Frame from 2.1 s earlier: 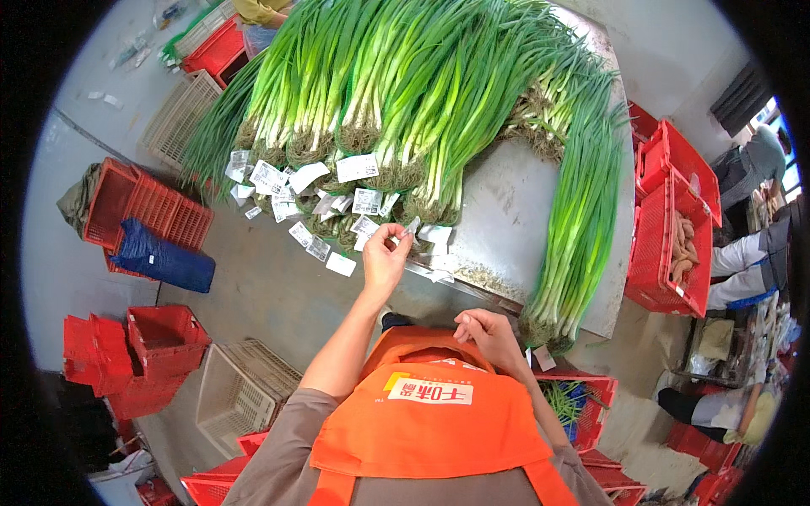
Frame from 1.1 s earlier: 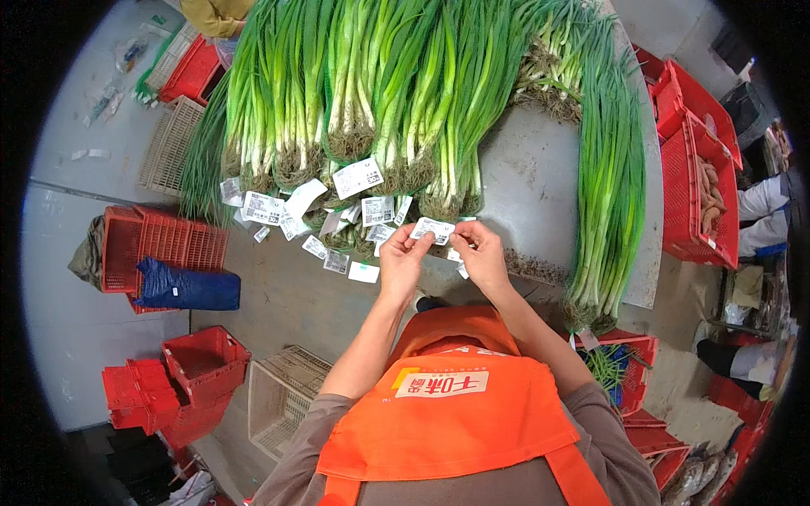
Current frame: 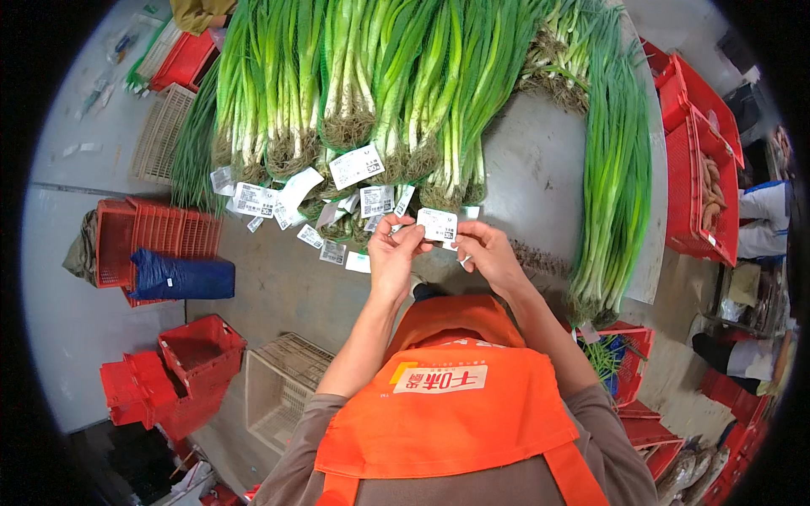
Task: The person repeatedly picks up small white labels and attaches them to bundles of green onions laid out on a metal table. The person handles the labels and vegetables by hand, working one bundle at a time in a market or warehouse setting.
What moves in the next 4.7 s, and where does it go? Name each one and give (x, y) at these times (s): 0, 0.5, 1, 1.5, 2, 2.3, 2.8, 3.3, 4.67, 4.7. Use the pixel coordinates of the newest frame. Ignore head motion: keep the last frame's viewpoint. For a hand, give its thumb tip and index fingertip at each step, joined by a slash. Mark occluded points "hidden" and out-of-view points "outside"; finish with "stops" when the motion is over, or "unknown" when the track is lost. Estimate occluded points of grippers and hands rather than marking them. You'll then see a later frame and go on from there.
left hand: (420, 227)/(411, 219) (418, 227)/(414, 223) (436, 249)/(441, 235) (441, 244)/(442, 232) (438, 242)/(441, 232) (437, 240)/(437, 233) (436, 242)/(433, 236) (432, 242)/(433, 235) (450, 247)/(439, 250) (454, 246)/(442, 250)
right hand: (459, 235)/(453, 235) (456, 244)/(450, 241) (451, 242)/(444, 239) (453, 239)/(450, 234) (454, 240)/(452, 237) (450, 243)/(451, 238) (441, 239)/(442, 243) (440, 240)/(440, 247) (451, 236)/(454, 247) (452, 234)/(455, 246)

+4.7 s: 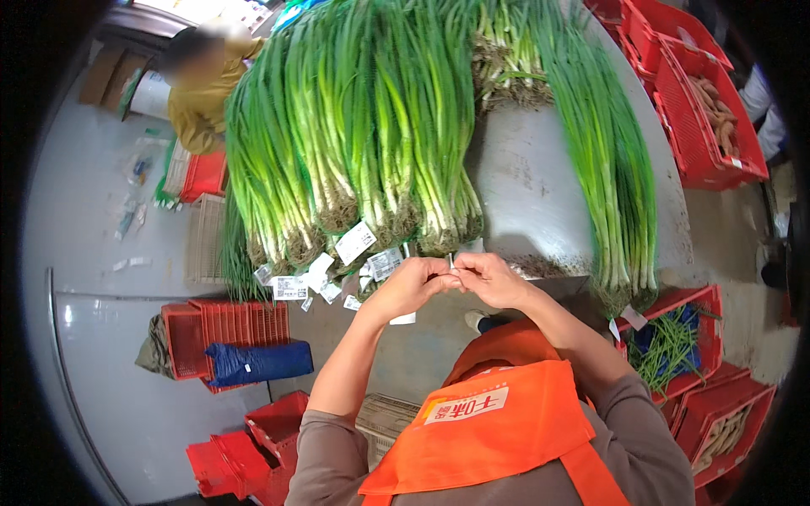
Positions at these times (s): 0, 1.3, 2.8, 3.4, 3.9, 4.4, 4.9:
netted green onion bundle: (424, 149) (424, 149) (452, 149) (458, 149) (509, 160) (606, 153) (608, 170)
white printed label: (451, 262) (469, 275) (345, 276) (458, 199) (488, 318) (496, 307) (501, 295)
left hand: (457, 282)/(450, 288) (468, 272)/(465, 292) (339, 287)/(347, 298) (436, 200)/(468, 190) (477, 317)/(486, 296) (486, 307)/(490, 308) (493, 295)/(500, 296)
right hand: (454, 273)/(462, 281) (469, 262)/(472, 279) (544, 230)/(530, 240) (545, 258)/(543, 281) (553, 271)/(547, 224) (631, 205)/(639, 178) (581, 290)/(576, 277)

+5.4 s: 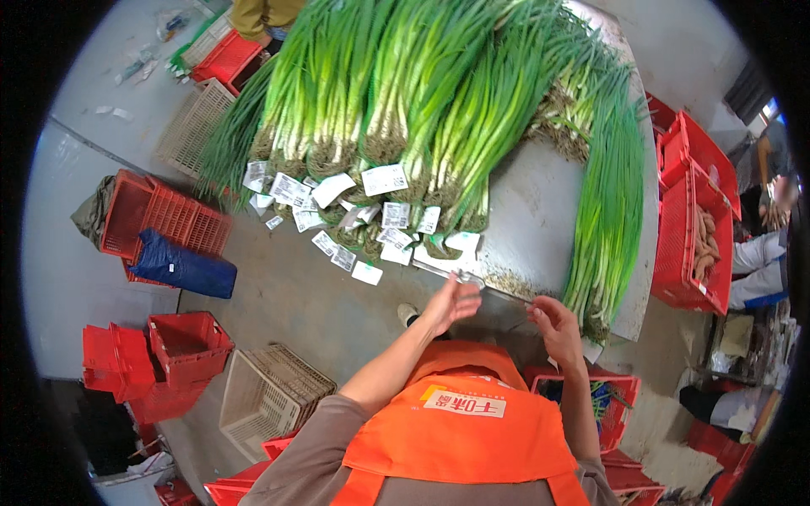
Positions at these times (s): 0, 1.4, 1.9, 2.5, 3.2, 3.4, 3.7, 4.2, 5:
netted green onion bundle: (400, 76) (531, 86) (575, 220) (546, 233) stops
white printed label: (383, 180) (509, 265) (523, 335) (493, 323) (499, 326) (494, 327) stops
left hand: (453, 272)/(474, 288) (534, 181)/(523, 114) (556, 280)/(553, 259) (506, 276)/(504, 271) (489, 336)/(493, 325) (478, 327)/(477, 315) (485, 333)/(479, 317) (481, 325)/(471, 305) (488, 328)/(487, 323)
right hand: (535, 312)/(533, 302) (517, 327)/(511, 322) (574, 308)/(561, 296) (515, 339)/(509, 335) (511, 331)/(506, 329) (505, 331)/(502, 329) (504, 331)/(502, 331) (510, 327)/(504, 331) (505, 332)/(500, 329)

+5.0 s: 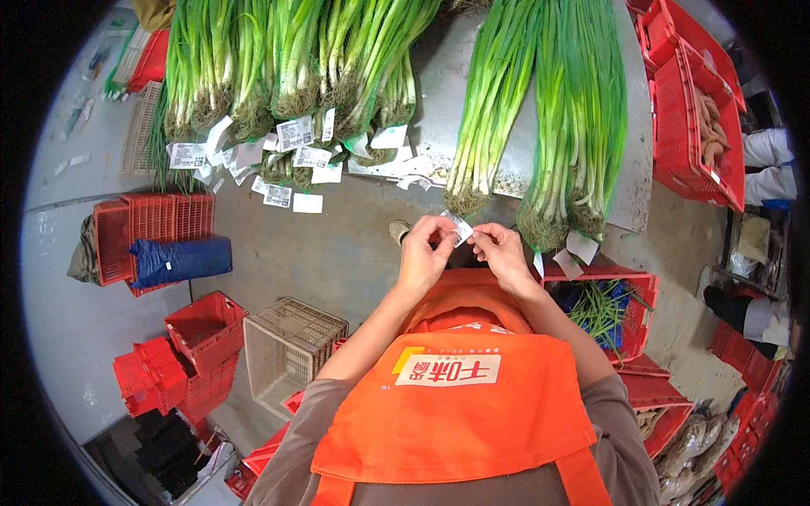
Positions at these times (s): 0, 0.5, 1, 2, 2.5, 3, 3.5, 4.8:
left hand: (450, 234)/(447, 228) (458, 236)/(460, 232) (458, 238)/(460, 237) (458, 237)/(459, 234) (457, 237)/(460, 235) (459, 237)/(461, 236) (458, 237)/(460, 237) (466, 233)/(467, 235)
right hand: (476, 235)/(471, 233) (471, 234)/(469, 234) (471, 236)/(472, 233) (472, 238)/(474, 235) (471, 238)/(474, 236) (471, 238)/(474, 236) (471, 237)/(475, 237) outside

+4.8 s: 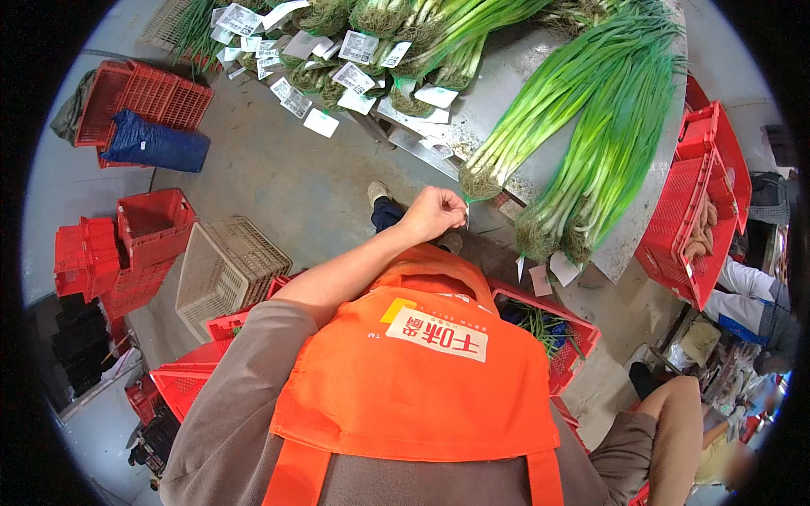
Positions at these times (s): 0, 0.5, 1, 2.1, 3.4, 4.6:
left hand: (463, 214)/(462, 216) (442, 203)/(444, 203) (443, 212)/(446, 202) (438, 218)/(442, 211) (444, 212)/(437, 199) (446, 214)/(436, 203)
right hand: outside/(568, 492) outside/(558, 494) outside/(568, 503) (460, 220)/(462, 216) (464, 232)/(463, 230) (464, 235)/(461, 232)

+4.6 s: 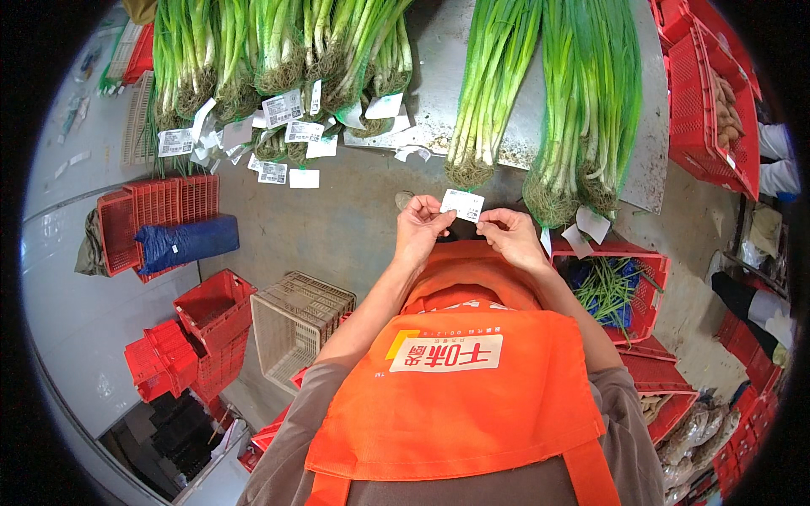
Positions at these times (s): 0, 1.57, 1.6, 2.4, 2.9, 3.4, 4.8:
left hand: (453, 213)/(439, 206) (456, 223)/(456, 215) stops

